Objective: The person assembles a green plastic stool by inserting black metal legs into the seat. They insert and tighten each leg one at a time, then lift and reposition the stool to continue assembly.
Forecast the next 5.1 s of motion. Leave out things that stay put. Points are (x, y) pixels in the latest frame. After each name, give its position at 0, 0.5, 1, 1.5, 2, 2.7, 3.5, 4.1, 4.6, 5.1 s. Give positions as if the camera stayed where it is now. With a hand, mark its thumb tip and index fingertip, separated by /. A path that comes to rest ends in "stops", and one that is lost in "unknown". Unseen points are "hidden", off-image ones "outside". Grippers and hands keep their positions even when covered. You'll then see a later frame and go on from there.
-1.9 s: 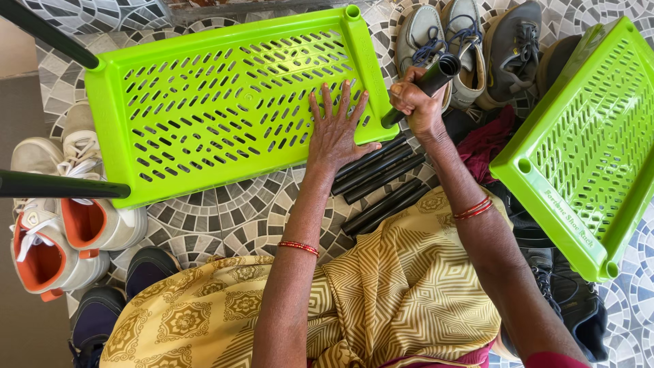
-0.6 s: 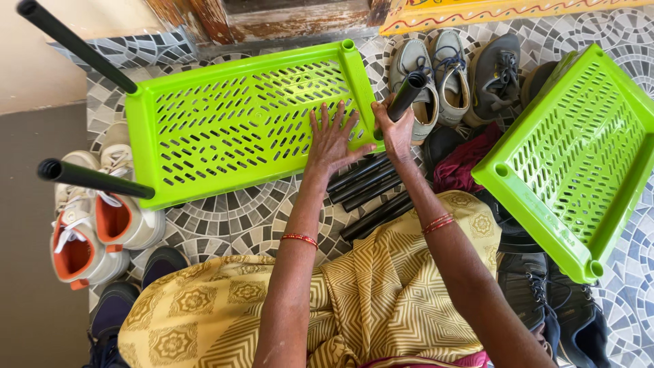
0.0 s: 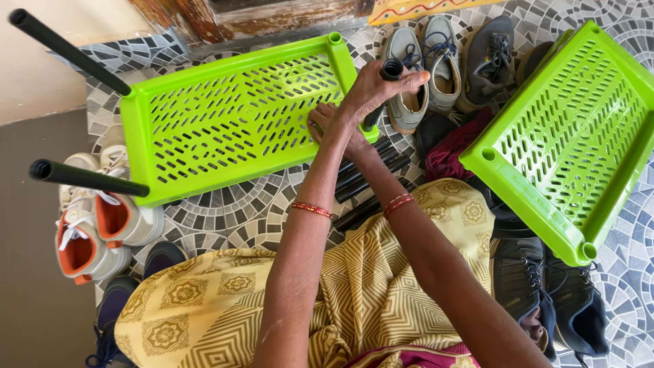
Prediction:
left hand: (423, 80)/(417, 82) (411, 60)/(409, 70) (416, 76)/(402, 94) (414, 79)/(400, 93) (408, 77)/(400, 89) (319, 152)/(298, 131) (327, 159)/(304, 133) (380, 150)/(373, 106) (375, 151)/(371, 104) (375, 148)/(363, 98)
right hand: (311, 131)/(314, 124) (311, 124)/(313, 118) (314, 126)/(313, 120) (313, 127)/(313, 120) (314, 125)/(315, 119) (339, 145)/(337, 142) (372, 82)/(380, 93) (375, 84)/(378, 96) (367, 91)/(376, 103) (372, 78)/(377, 92)

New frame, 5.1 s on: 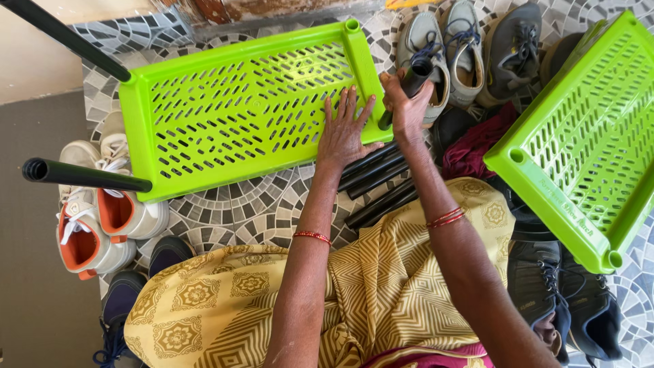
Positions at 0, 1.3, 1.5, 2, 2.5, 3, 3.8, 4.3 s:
right hand: (386, 76)/(390, 91) (388, 82)/(400, 90) (388, 80)/(396, 89) (381, 92)/(390, 102) (389, 85)/(392, 88) (399, 67)/(405, 77) (383, 87)/(390, 99) (380, 88)/(391, 99)

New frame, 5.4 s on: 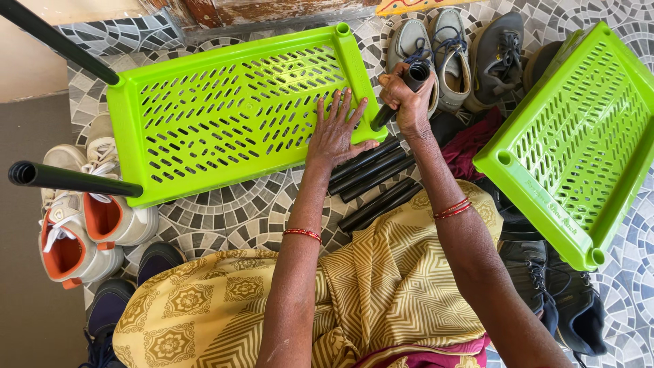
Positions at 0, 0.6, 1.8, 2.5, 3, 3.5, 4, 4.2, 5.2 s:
black tube leg: (399, 98) (401, 98) (431, 108) (428, 109) (423, 100) (429, 106) (429, 106) (429, 106) (412, 84)
green plastic shelf with legs: (247, 109) (247, 109) (259, 100) (261, 100) (256, 98) (265, 95) stops
left hand: (379, 146)/(365, 96) (378, 145)/(365, 95) (352, 169)/(336, 130) (304, 190)/(294, 156) (292, 176)/(240, 151) (287, 184)/(269, 153) (330, 194)/(330, 165) (340, 173)/(333, 141) (399, 138)/(387, 90)
right hand: (388, 77)/(396, 86) (387, 79)/(395, 84) (404, 63)/(405, 77) (388, 115)/(399, 103) (386, 115)/(398, 103) (418, 140)/(426, 134) (383, 181)/(383, 176) (417, 133)/(417, 141) (391, 84)/(406, 90)

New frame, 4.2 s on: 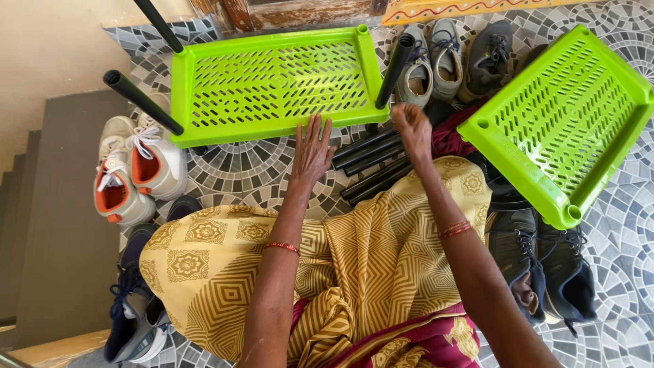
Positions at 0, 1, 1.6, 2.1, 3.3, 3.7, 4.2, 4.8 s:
black tube leg: (394, 72) (385, 59) (383, 62) (385, 61) (386, 66) (390, 69) (393, 66) (388, 64)
left hand: (334, 146)/(328, 117) (384, 116)/(374, 79) (386, 118)/(371, 75) (386, 115)/(370, 73) (379, 122)/(373, 85) stops
right hand: (396, 107)/(400, 118) (372, 67)/(385, 71) (381, 49)/(385, 57) (377, 61)/(388, 65) (369, 71)/(380, 78) (380, 60)/(382, 71) (379, 65)/(387, 74) (381, 55)/(386, 60)

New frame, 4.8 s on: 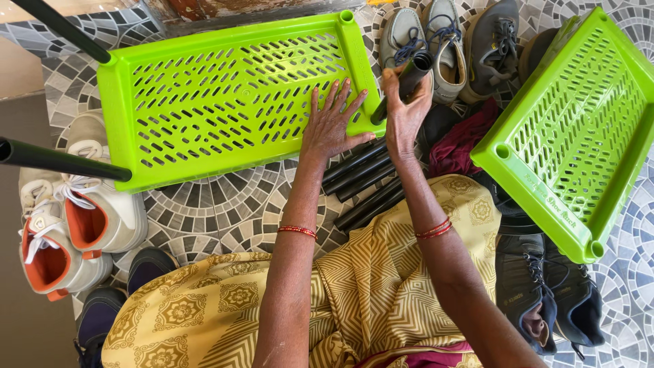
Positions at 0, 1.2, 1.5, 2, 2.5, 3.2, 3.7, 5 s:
black tube leg: (401, 89) (402, 87) (405, 84) (400, 85) (402, 86) (400, 90) (388, 94) (386, 87)
left hand: (374, 141)/(365, 90) (375, 141)/(365, 91) (376, 139)/(366, 88) (372, 138)/(365, 89) (374, 140)/(366, 89) (388, 102)/(364, 61) (429, 72)/(410, 91) (415, 62)/(406, 84)
right hand: (388, 73)/(394, 76) (383, 73)/(391, 84) (380, 83)/(395, 88) (383, 68)/(382, 82) (375, 83)/(388, 95) (337, 143)/(342, 139) (311, 120)/(320, 122) (316, 118)/(324, 120)

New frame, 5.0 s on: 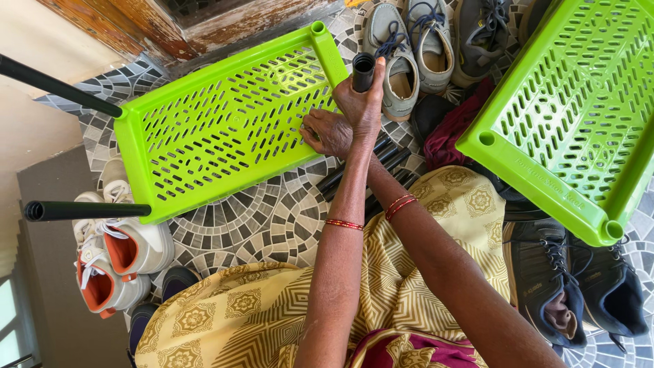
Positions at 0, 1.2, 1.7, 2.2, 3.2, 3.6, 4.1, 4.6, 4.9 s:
left hand: (381, 61)/(379, 83) (385, 60)/(380, 85) (400, 58)/(394, 78) (398, 49)/(390, 70) (348, 121)/(346, 96) (350, 118)/(350, 95) stops
right hand: (302, 130)/(311, 130) (301, 129)/(312, 130) (303, 129)/(312, 129) (304, 127)/(312, 126) (342, 94)/(347, 90) (348, 84)/(359, 91) (344, 77)/(351, 82) (349, 85)/(366, 89) (349, 81)/(356, 86)

